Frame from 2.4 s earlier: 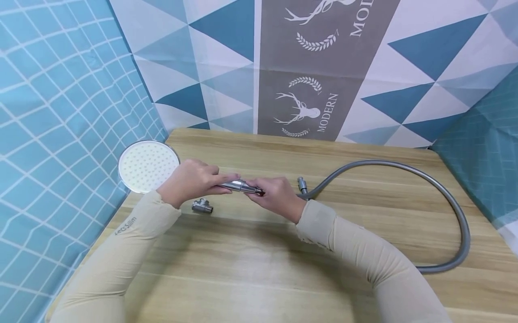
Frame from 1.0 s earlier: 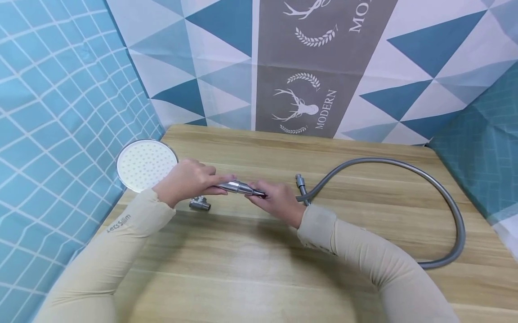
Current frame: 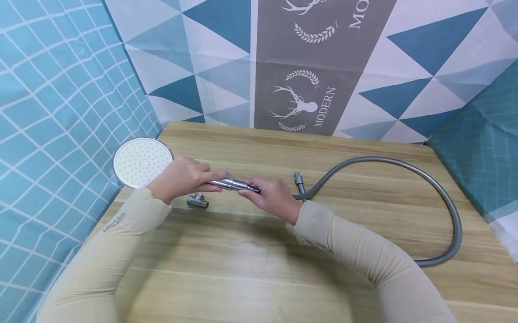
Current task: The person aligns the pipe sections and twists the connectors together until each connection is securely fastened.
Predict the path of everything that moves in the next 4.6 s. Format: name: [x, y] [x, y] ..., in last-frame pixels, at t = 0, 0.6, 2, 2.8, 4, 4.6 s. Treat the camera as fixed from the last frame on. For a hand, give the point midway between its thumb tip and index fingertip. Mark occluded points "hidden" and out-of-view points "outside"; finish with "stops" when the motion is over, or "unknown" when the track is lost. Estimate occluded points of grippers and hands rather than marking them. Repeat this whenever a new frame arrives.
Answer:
chrome handheld shower head: [144, 162] [138, 165] [146, 162] [155, 160] [162, 172] [162, 176]
left hand: [219, 184] [218, 183] [218, 174] [219, 161] [217, 178] [217, 178]
right hand: [236, 192] [231, 186] [239, 182] [246, 159] [247, 178] [258, 173]

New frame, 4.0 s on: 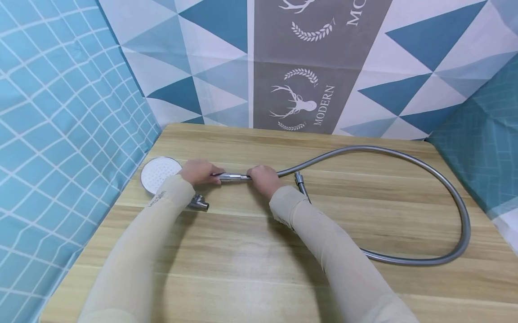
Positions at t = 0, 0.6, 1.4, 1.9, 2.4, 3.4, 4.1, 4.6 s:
chrome handheld shower head: [161, 174] [160, 179] [152, 186] stops
small chrome angle valve: [198, 205] [198, 205] [198, 205] [198, 205] [202, 207] [206, 202] [206, 190] [212, 182]
left hand: [216, 180] [216, 179] [208, 189] [200, 206] [200, 211] [201, 208] [203, 194] [208, 184]
right hand: [246, 178] [257, 173] [303, 168] [309, 178] [302, 182] [295, 186] [294, 173] [296, 157]

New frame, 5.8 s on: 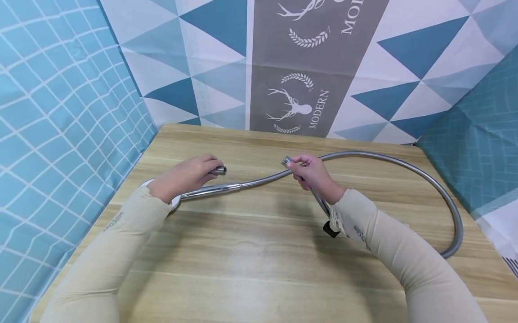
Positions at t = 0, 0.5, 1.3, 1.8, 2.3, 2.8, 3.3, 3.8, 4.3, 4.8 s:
chrome handheld shower head: [149, 184] [149, 184] [148, 199] [152, 208] [152, 219] [182, 248] [176, 255] [176, 257] [173, 241] [179, 244]
gray flexible shower hose: [447, 194] [450, 192] [446, 188] [442, 185] [438, 185] [438, 184] [432, 183] [424, 181] [413, 178] [422, 181]
small chrome angle valve: [218, 170] [227, 171] [246, 173] [253, 178] [251, 179] [249, 184] [229, 180] [223, 181] [224, 184] [237, 183]
left hand: [212, 173] [222, 173] [242, 176] [249, 181] [247, 182] [245, 186] [225, 181] [219, 183] [219, 186] [234, 185]
right hand: [283, 165] [283, 184] [276, 186] [269, 188] [268, 187] [264, 192] [248, 208] [241, 199] [235, 188] [256, 179]

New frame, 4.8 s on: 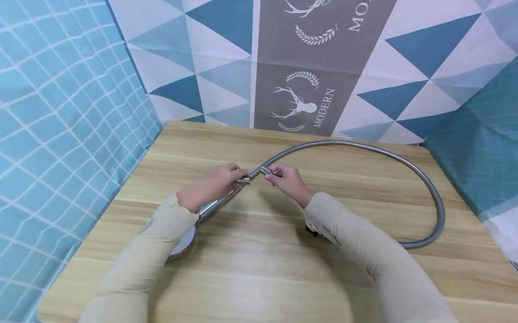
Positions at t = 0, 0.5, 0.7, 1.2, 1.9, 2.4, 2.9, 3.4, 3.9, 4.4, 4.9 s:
right hand: [260, 177] [254, 186] [255, 187] [254, 189] [251, 191] [249, 192] [247, 195] [249, 195] [251, 193] stops

